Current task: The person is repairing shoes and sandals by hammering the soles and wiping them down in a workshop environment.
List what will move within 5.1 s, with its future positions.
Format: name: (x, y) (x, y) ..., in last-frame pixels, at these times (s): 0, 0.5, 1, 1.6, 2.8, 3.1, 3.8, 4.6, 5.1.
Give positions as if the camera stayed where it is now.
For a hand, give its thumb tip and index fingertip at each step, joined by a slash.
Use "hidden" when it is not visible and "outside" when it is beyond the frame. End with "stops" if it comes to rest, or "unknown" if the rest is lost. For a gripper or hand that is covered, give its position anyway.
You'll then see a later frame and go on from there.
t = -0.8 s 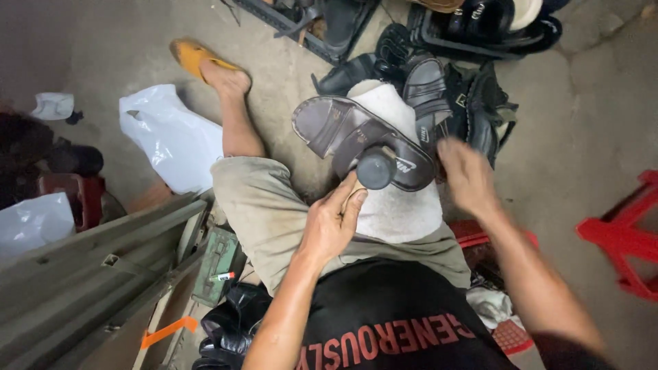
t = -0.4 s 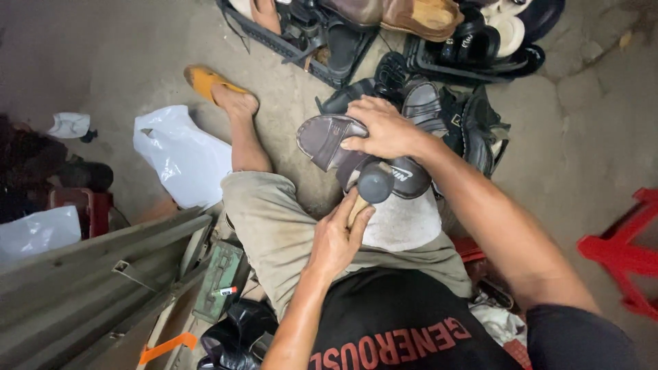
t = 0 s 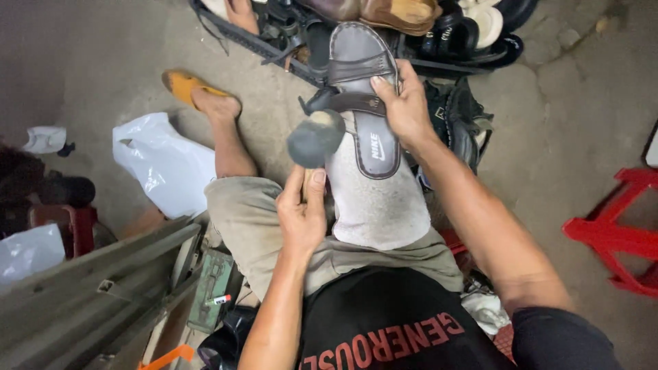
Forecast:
black rubber mallet with wooden handle: (314, 144) (333, 154) (334, 163) (334, 178) (326, 160) (306, 162) (314, 132) (325, 125) (332, 135)
dark brown Nike sandal with red-marked sole: (367, 101) (368, 85) (380, 80) (393, 91) (404, 89) (361, 128) (393, 161) (374, 125) (369, 91)
left hand: (318, 174)/(318, 190) (332, 180)/(319, 166) (333, 185)/(333, 177) (329, 203)/(326, 184) (325, 188)/(321, 175) (307, 185)/(315, 182) (312, 160)/(313, 144) (323, 144)/(327, 143) (327, 161)/(334, 160)
right hand: (375, 79)/(380, 71) (383, 68)/(390, 61) (398, 64)/(405, 56) (399, 89)/(414, 71) (404, 86)/(425, 64) (358, 165)/(367, 112) (386, 170)/(406, 139) (365, 135)/(382, 115) (368, 94)/(387, 92)

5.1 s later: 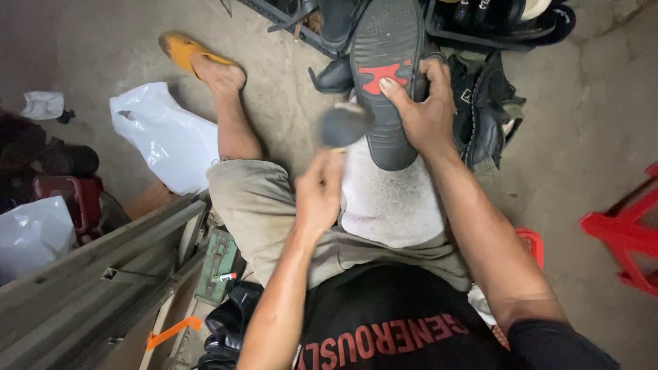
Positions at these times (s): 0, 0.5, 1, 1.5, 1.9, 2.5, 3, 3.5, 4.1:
black rubber mallet with wooden handle: (342, 129) (351, 166) (342, 171) (361, 169) (354, 165) (348, 173) (291, 118) (345, 141) (350, 173)
dark brown Nike sandal with red-marked sole: (388, 80) (399, 70) (425, 93) (417, 111) (416, 111) (411, 142) (391, 118) (388, 115) (402, 106)
left hand: (336, 159)/(344, 156) (345, 192)/(335, 208) (334, 194)/(329, 171) (349, 198)/(356, 197) (350, 187)/(345, 163) (343, 196)/(334, 172) (298, 152)/(318, 163) (345, 166)/(338, 150) (347, 195)/(337, 174)
right hand: (387, 82)/(409, 80) (399, 73)/(419, 61) (426, 86)/(433, 120) (429, 127)/(422, 149) (507, 131)/(478, 152) (419, 136)/(425, 105) (396, 115)/(406, 119) (396, 121)/(410, 122) (414, 114)/(424, 121)

